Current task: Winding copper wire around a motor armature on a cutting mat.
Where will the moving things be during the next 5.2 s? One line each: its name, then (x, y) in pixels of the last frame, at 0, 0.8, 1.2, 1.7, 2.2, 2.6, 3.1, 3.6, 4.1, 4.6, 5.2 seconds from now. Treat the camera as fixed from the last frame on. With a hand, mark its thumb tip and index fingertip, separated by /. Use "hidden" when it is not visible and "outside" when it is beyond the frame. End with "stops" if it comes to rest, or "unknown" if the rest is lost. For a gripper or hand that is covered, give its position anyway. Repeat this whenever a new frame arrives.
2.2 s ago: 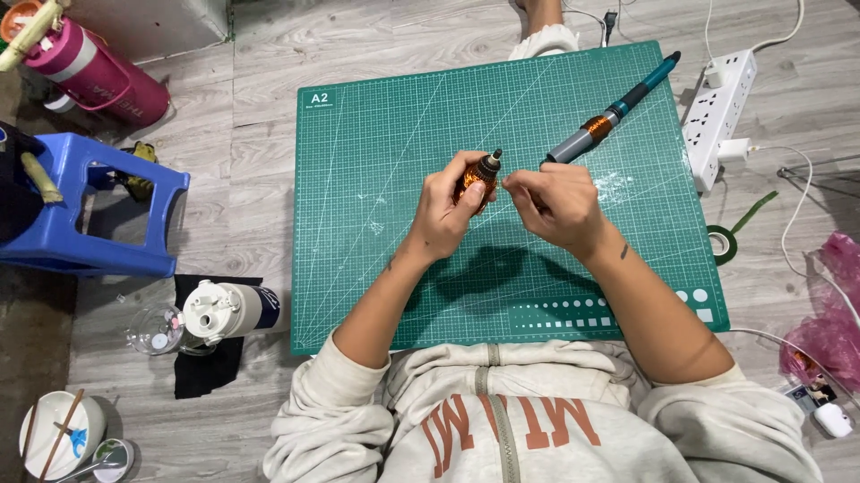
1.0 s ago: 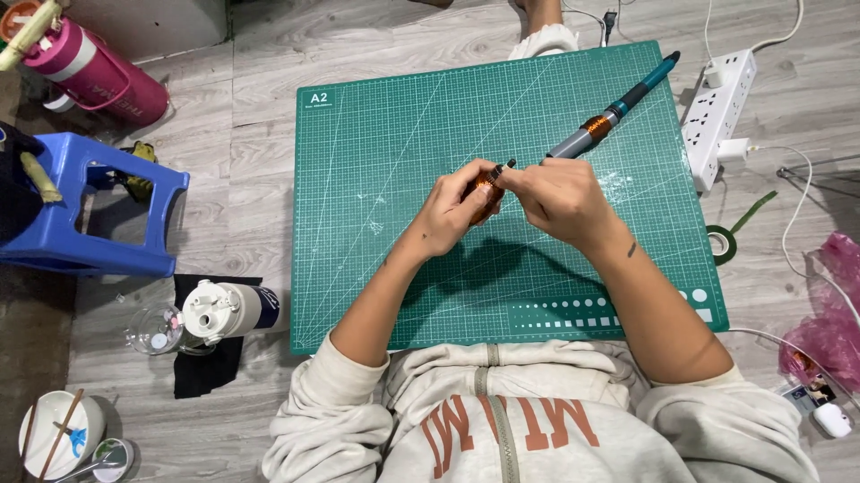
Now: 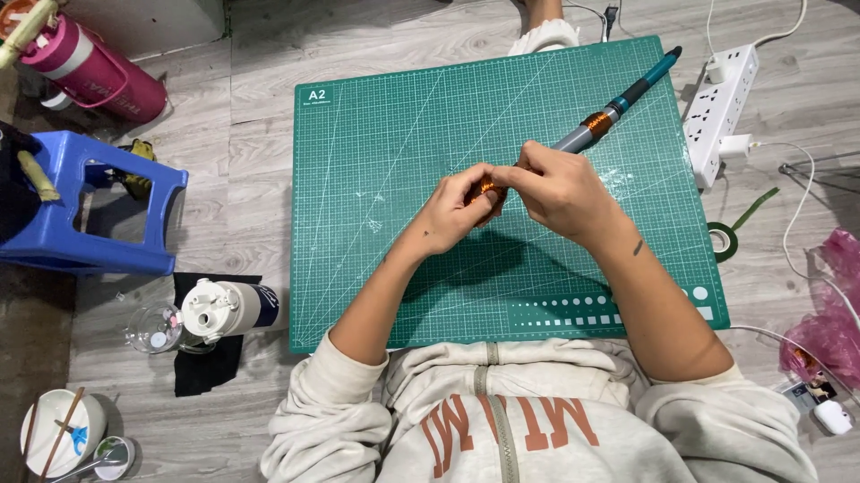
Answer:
copper-wound motor armature: (486, 192) (488, 203) (490, 208) (485, 208) (485, 204) (481, 208) (478, 208) (481, 207) (480, 211) (477, 209) (472, 206)
left hand: (490, 197)/(511, 189) (489, 206)/(511, 203) (491, 205)/(513, 202) (487, 200)/(509, 200) (485, 199)/(507, 199) (482, 200)/(497, 208) (482, 199)/(496, 205) (482, 201)/(500, 206) (484, 205)/(503, 210) (481, 197)/(495, 207) (479, 193)/(499, 197)
right hand: (511, 161)/(485, 170) (509, 179)/(499, 189) (510, 177)/(507, 181) (508, 188)/(506, 188) (513, 171)/(510, 173) (498, 200)/(492, 194) (501, 190)/(503, 190) (499, 180)/(494, 182) (494, 187)/(489, 188) (502, 184)/(494, 180) (495, 188)/(487, 180)

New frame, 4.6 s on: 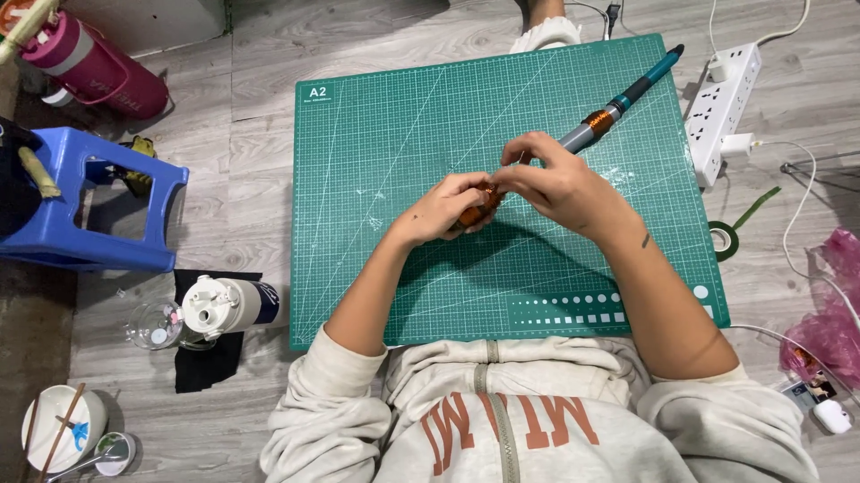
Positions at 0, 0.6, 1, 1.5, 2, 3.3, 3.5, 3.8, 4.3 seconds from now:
copper-wound motor armature: (478, 207) (473, 204) (469, 194) (457, 184) (448, 183) (448, 176) (447, 172) (447, 183) (453, 177)
left hand: (483, 195)/(497, 205) (480, 191)/(501, 195) (472, 179)/(493, 177) (457, 163)/(484, 158) (446, 165)/(478, 157) (451, 159)/(465, 157) (447, 157)/(463, 153) (447, 164)/(459, 161) (453, 163)/(468, 161)
right hand: (504, 182)/(496, 178) (496, 186)/(489, 177) (492, 187)/(498, 181) (493, 195)/(498, 195) (543, 180)/(544, 184) (501, 184)/(495, 178) (500, 184)/(494, 179) (481, 191)/(474, 181) (412, 406)/(405, 378)

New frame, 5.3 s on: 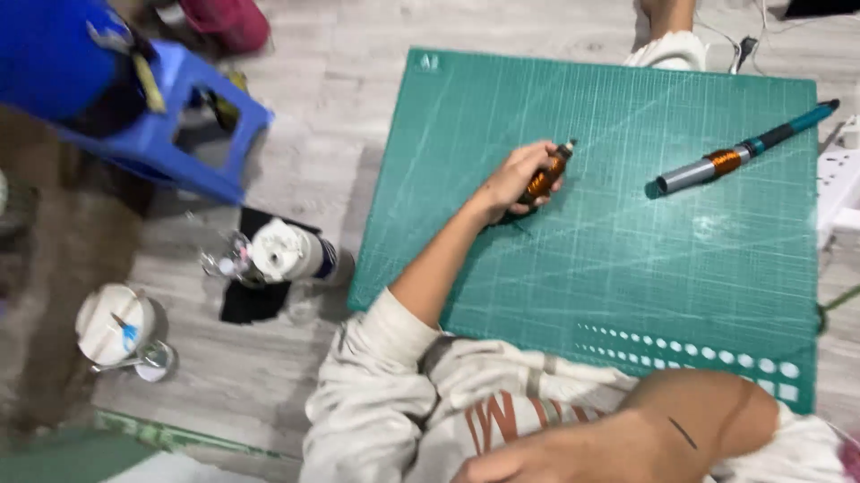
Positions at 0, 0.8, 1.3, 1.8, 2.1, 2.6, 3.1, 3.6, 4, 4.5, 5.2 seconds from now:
copper-wound motor armature: (544, 177) (524, 162) (556, 184) (558, 190) (556, 187) (549, 171) (555, 168) (562, 158) (556, 156) (555, 155) (573, 145)
left hand: (550, 156)/(562, 157) (530, 138)/(549, 138) (555, 165)/(582, 160) (565, 178)/(575, 167) (570, 169)/(568, 163) (561, 152)/(556, 155) (566, 147)/(570, 152) (568, 137)/(571, 150) (561, 134)/(563, 143) (558, 132)/(551, 137) (569, 131)/(576, 135)
right hand: (544, 223)/(536, 220) (578, 447)/(563, 444) (594, 321)/(600, 323) (591, 184)/(593, 165) (582, 181)/(582, 171) (578, 169)/(578, 161) (588, 155)/(586, 151) (587, 153)/(585, 148) (574, 164)/(579, 142) (560, 188)/(571, 139) (568, 172)/(593, 127)

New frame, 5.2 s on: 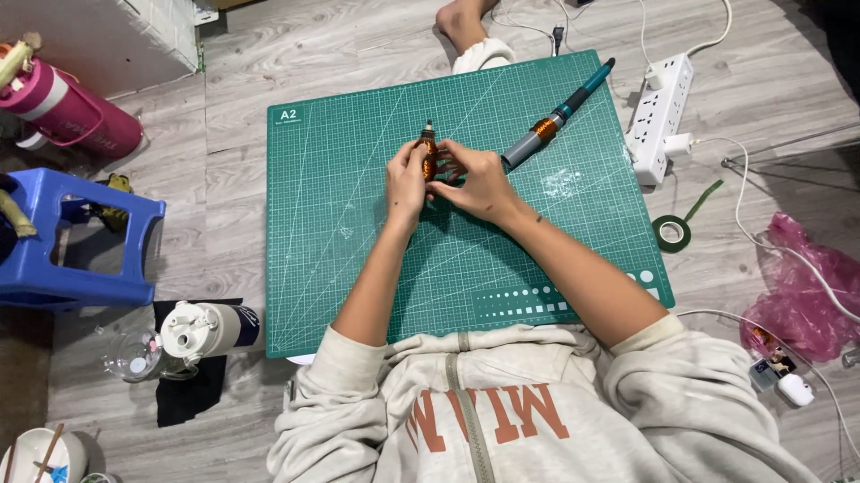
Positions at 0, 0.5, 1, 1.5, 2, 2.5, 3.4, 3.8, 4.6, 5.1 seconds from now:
copper-wound motor armature: (427, 157) (422, 160) (418, 162) (421, 167) (426, 167) (411, 163) (422, 166) (436, 176) (433, 179) (431, 186)
left hand: (422, 147)/(431, 148) (419, 142)/(434, 143) (412, 146)/(432, 148) (420, 156)/(437, 151) (429, 162)/(441, 151) (406, 151)/(425, 144) (422, 155)/(439, 155) (433, 161)/(452, 163) (432, 158)/(450, 167) (433, 168)/(450, 178)
right hand: (427, 180)/(432, 139) (424, 182)/(429, 140) (441, 156)/(440, 157) (444, 164)/(445, 172) (444, 165)/(445, 174) (436, 161)/(438, 169) (447, 147)/(445, 150) (454, 145)/(436, 155) (467, 141)/(468, 144) (496, 125)/(498, 123)

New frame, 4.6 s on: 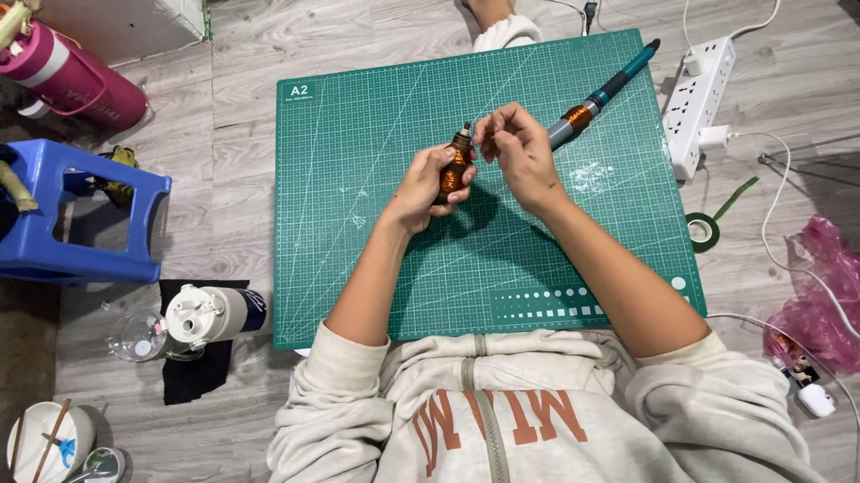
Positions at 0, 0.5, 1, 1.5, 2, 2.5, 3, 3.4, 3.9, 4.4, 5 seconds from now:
copper-wound motor armature: (454, 168) (453, 177) (453, 174) (454, 170) (437, 156) (433, 151) (443, 163) (452, 172) (451, 181) (439, 167) (449, 176)
left hand: (455, 145)/(473, 155) (456, 156)/(473, 168) (466, 182)/(467, 186) (466, 182)/(455, 167) (450, 160)/(449, 154) (448, 147)/(448, 150) (450, 157)/(460, 164) (459, 162)/(467, 172) (454, 162)/(475, 170) (438, 147)/(458, 156) (450, 161)/(470, 167)
right hand: (495, 128)/(496, 131) (529, 111)/(532, 108) (577, 84)/(547, 79) (481, 155)/(465, 140) (488, 145)/(485, 143) (496, 154)/(488, 151) (482, 135)/(478, 135) (478, 140)/(467, 141) (481, 142)/(465, 154) (458, 176)/(463, 159) (480, 133)/(468, 143)

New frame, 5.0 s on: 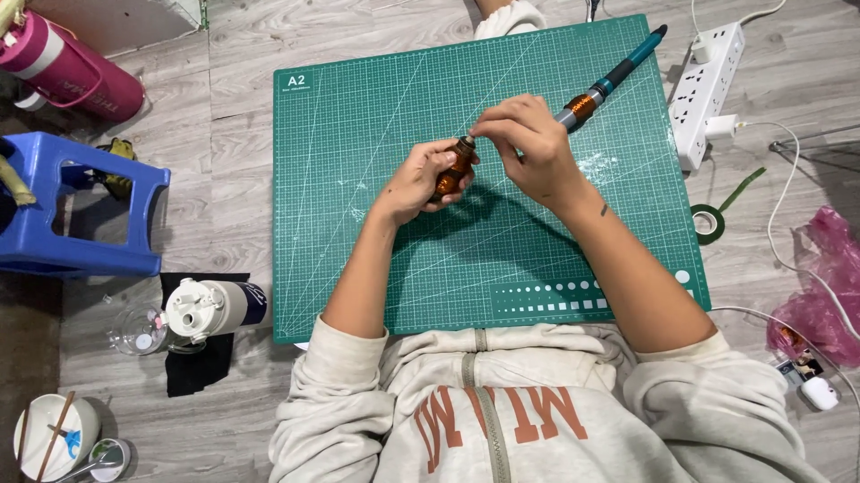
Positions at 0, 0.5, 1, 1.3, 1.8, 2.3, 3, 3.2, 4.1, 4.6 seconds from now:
copper-wound motor armature: (453, 168) (446, 167) (433, 154) (436, 155) (423, 145) (456, 183) (429, 144) (427, 142) (436, 144) (442, 149)
left hand: (454, 152)/(474, 158) (450, 148)/(475, 149) (433, 132)/(457, 142) (435, 131)/(459, 140) (418, 122)/(445, 131) (465, 173)/(471, 173) (429, 124)/(444, 129) (424, 123)/(444, 127) (445, 137)/(444, 142) (457, 151)/(448, 137)
right hand: (485, 123)/(472, 134) (468, 169)/(467, 159) (477, 180)/(484, 175) (475, 176)/(490, 185) (480, 148)/(499, 185) (496, 123)/(497, 125) (523, 101)/(512, 102) (526, 93)/(523, 94) (559, 95)/(555, 35) (484, 160)/(464, 90)

